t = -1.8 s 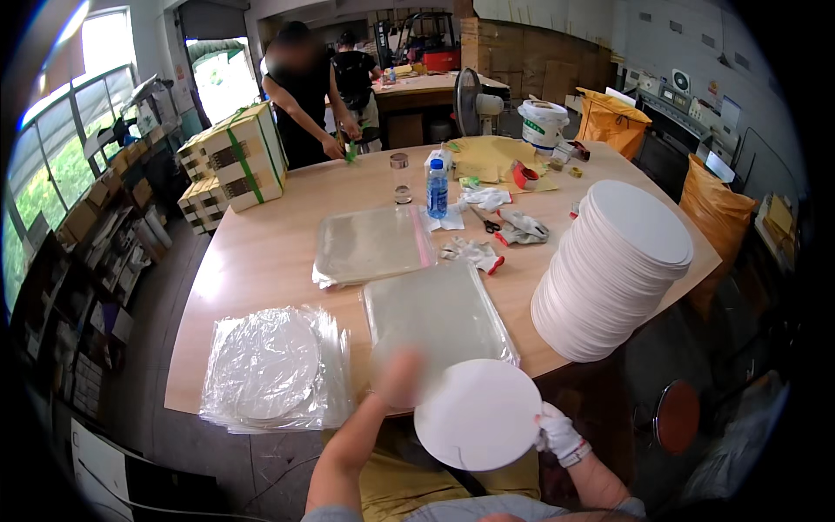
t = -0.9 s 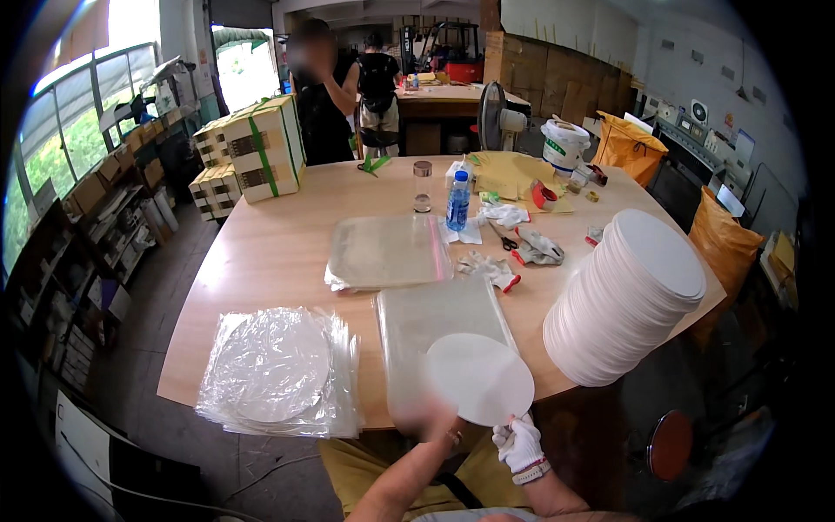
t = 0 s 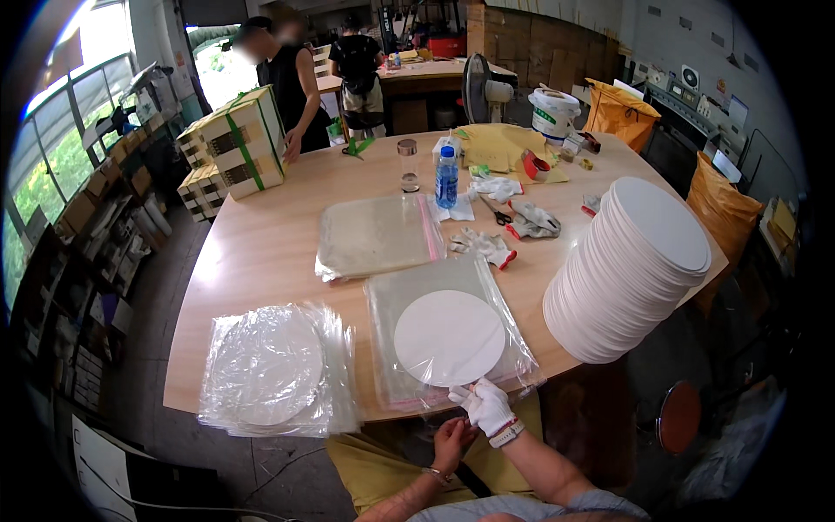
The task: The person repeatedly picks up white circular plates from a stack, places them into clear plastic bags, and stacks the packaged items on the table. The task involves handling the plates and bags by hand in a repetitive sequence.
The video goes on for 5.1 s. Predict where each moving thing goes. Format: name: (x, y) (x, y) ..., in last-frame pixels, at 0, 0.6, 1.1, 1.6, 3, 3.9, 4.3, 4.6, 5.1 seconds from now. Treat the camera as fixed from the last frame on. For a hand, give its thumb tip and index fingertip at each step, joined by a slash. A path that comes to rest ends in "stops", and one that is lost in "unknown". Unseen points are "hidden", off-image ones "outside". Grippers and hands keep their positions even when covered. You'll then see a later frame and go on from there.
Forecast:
white round plate: (449, 338) (448, 336) (445, 340) (449, 341) (448, 349) (459, 340) (467, 312) (295, 331) (264, 364)
clear plastic bag: (449, 339) (441, 342) (440, 343) (444, 343) (438, 336) (442, 330) (458, 314) (297, 330) (275, 365)
left hand: (460, 422)/(464, 418) (415, 424)/(420, 427) (411, 437)/(426, 438) (403, 434)/(420, 434) (396, 393)/(388, 404) (446, 383)/(449, 388) (439, 355)/(444, 356) (271, 400)/(260, 381) (276, 386)/(257, 362)
right hand: (474, 386)/(471, 380) (521, 371)/(516, 368) (429, 436)/(432, 430) (618, 422)/(620, 415) (513, 359)/(521, 363) (517, 357)/(521, 357) (519, 325)/(513, 308) (380, 351)/(369, 328) (336, 363)/(327, 359)

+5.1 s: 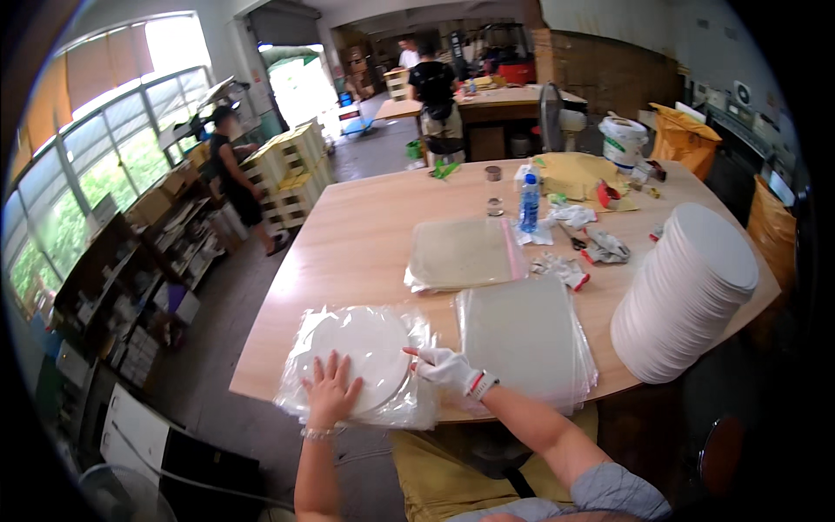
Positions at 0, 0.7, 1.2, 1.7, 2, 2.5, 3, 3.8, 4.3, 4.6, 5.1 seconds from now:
white round plate: (715, 245) (715, 245) (707, 244) (705, 242) (701, 234) (700, 286) (610, 326) (540, 352) (568, 428) (537, 396) (547, 362)
left hand: (358, 383)/(341, 360) (431, 408)/(430, 393) (494, 383)/(496, 367) (512, 410)/(509, 389) (519, 424)/(513, 404) (656, 320)/(666, 306) (554, 358)/(556, 331) (489, 365)/(482, 347) (494, 378)/(492, 376) (476, 366)/(475, 357) (510, 373)/(510, 369)
right hand: (421, 365)/(412, 361) (740, 289)/(736, 268) (747, 289)/(740, 271) (744, 288)/(736, 274) (741, 274)/(736, 267) (730, 334)/(730, 330) (672, 350)/(682, 322) (597, 367)/(594, 367) (614, 440)/(608, 432) (575, 423)/(571, 417) (569, 404)/(571, 398)

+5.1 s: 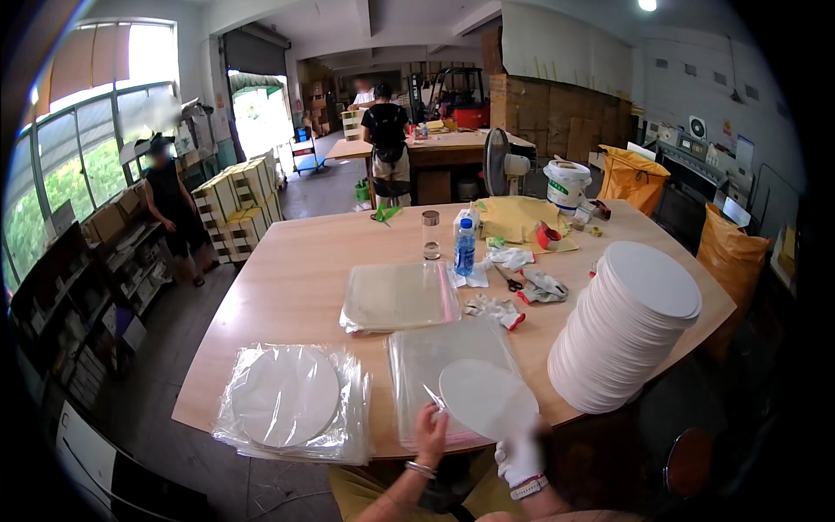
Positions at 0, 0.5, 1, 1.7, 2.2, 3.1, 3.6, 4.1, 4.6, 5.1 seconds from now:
white round plate: (488, 399) (477, 402) (477, 388) (477, 389) (468, 392) (485, 392) (480, 404) (477, 406) (469, 413) (468, 411)
clear plastic bag: (455, 381) (475, 402) (472, 391) (464, 388) (459, 390) (476, 383) (472, 383) (470, 385) (465, 388) (464, 389)
left hand: (448, 410)/(448, 405) (476, 468)/(479, 466) (454, 469)/(451, 463) (426, 469)/(438, 472) (418, 469)/(438, 470) (427, 471)/(431, 462) (416, 456)/(416, 463) (415, 449)/(412, 454) (433, 482)/(431, 478) (446, 448)/(449, 447)
right hand: (512, 439)/(514, 433) (499, 443)/(499, 437) (503, 443)/(493, 440) (466, 461)/(466, 458) (569, 459)/(574, 460) (541, 437)/(541, 435) (541, 425)/(544, 431) (535, 421)/(542, 429) (540, 435)/(540, 438) (532, 433)/(529, 421)

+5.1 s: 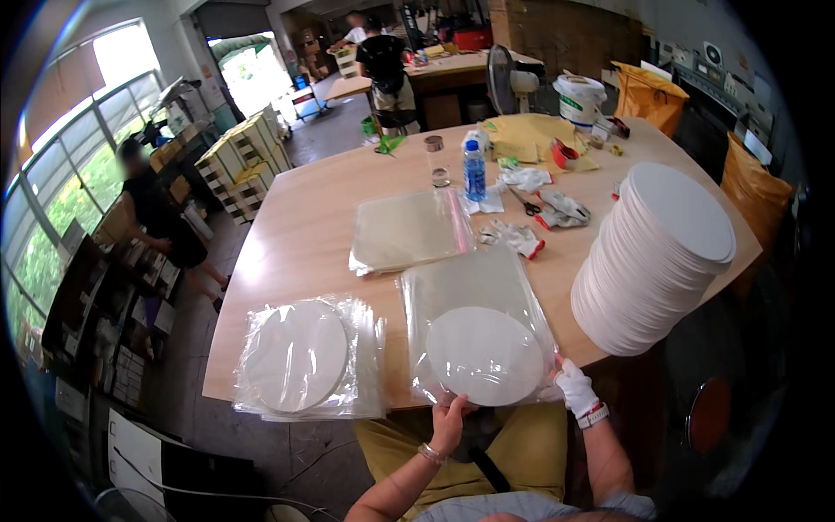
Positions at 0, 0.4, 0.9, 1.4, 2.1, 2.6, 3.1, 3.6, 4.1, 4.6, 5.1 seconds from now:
white round plate: (484, 355) (335, 330) (299, 351) stops
clear plastic bag: (478, 333) (337, 332) (302, 355) stops
white round plate: (682, 211) (682, 211) (682, 211) (682, 211) (687, 201) (626, 299) (475, 322) (538, 320) (511, 404) (517, 348) (511, 354)
left hand: (463, 396)/(466, 394) (297, 404)/(297, 403) (301, 368)/(287, 345) (297, 373)/(267, 348) (426, 397)/(429, 374) (571, 325)/(569, 301) (429, 346)/(423, 328) (449, 375)/(455, 354) (470, 346)/(470, 342) (457, 343)/(458, 340) (507, 399)/(509, 393)
right hand: (554, 375)/(552, 360) (419, 371)/(408, 354) (352, 359)/(355, 373) (679, 282)/(679, 279) (722, 253)/(718, 241) (637, 382)/(644, 369) (531, 334)/(530, 325) (592, 350)/(588, 347) (565, 416)/(558, 413) (547, 384)/(548, 376) (538, 393)/(539, 385)

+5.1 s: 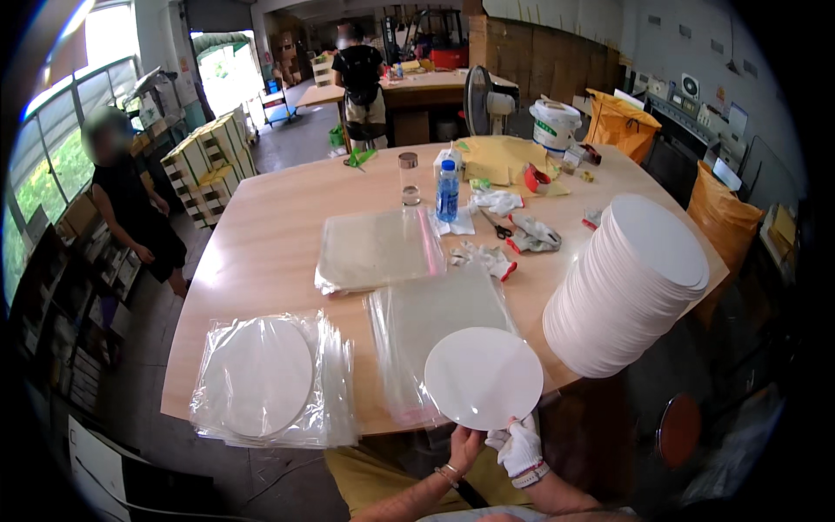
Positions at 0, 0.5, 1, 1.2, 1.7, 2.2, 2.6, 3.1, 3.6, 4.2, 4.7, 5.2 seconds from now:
white round plate: (483, 377) (466, 352) (466, 354) (463, 356) (465, 357) (455, 358) (462, 359) (462, 374) (459, 378) (460, 379) (462, 373) (254, 370)
clear plastic bag: (457, 359) (458, 354) (455, 353) (452, 354) (456, 353) (453, 354) (461, 348) (455, 350) (453, 349) (450, 353) (452, 353) (257, 379)
left hand: (479, 421)/(481, 415) (470, 435)/(471, 430) (419, 432)/(429, 437) (422, 440)/(434, 442) (411, 446)/(427, 446) (393, 442)/(413, 447) (404, 439)/(412, 429) (406, 430)/(405, 436) (399, 418)/(395, 427) (442, 447)/(445, 448) (451, 412)/(454, 408) (231, 418)/(214, 402)
right hand: (511, 415)/(512, 406) (492, 405)/(487, 394) (531, 380)/(532, 379) (496, 413)/(497, 411) (449, 452)/(451, 449) (547, 420)/(555, 397) (524, 408)/(528, 405) (532, 401)/(532, 400) (528, 387)/(535, 395) (528, 388)/(534, 392) (531, 387)/(524, 376) (322, 380)/(312, 378)

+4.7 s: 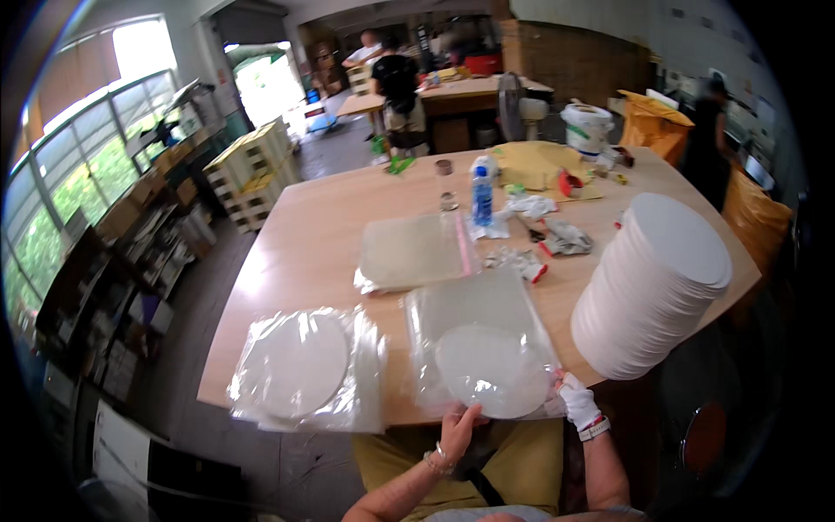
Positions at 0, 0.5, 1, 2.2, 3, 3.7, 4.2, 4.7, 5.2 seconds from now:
white round plate: (492, 371) (293, 357) (293, 362) stops
clear plastic bag: (483, 350) (297, 363) (308, 366) stops
white round plate: (680, 239) (680, 239) (680, 239) (684, 239) (580, 327) (496, 344) (553, 410) (506, 400) (515, 359)
left hand: (478, 406)/(480, 404) (267, 402)/(252, 386) (307, 384)/(291, 361) (416, 430)/(425, 418) (515, 362)/(519, 343) (448, 348)/(446, 336) (464, 385)/(459, 381) (455, 358)/(452, 356) (475, 360)/(479, 357)
right hand: (558, 388)/(552, 377) (357, 368)/(348, 367) (405, 365)/(394, 362) (713, 285)/(709, 278) (648, 342)/(665, 316) (559, 350)/(561, 344) (608, 422)/(599, 411) (554, 418)/(547, 413) (538, 401)/(542, 391)

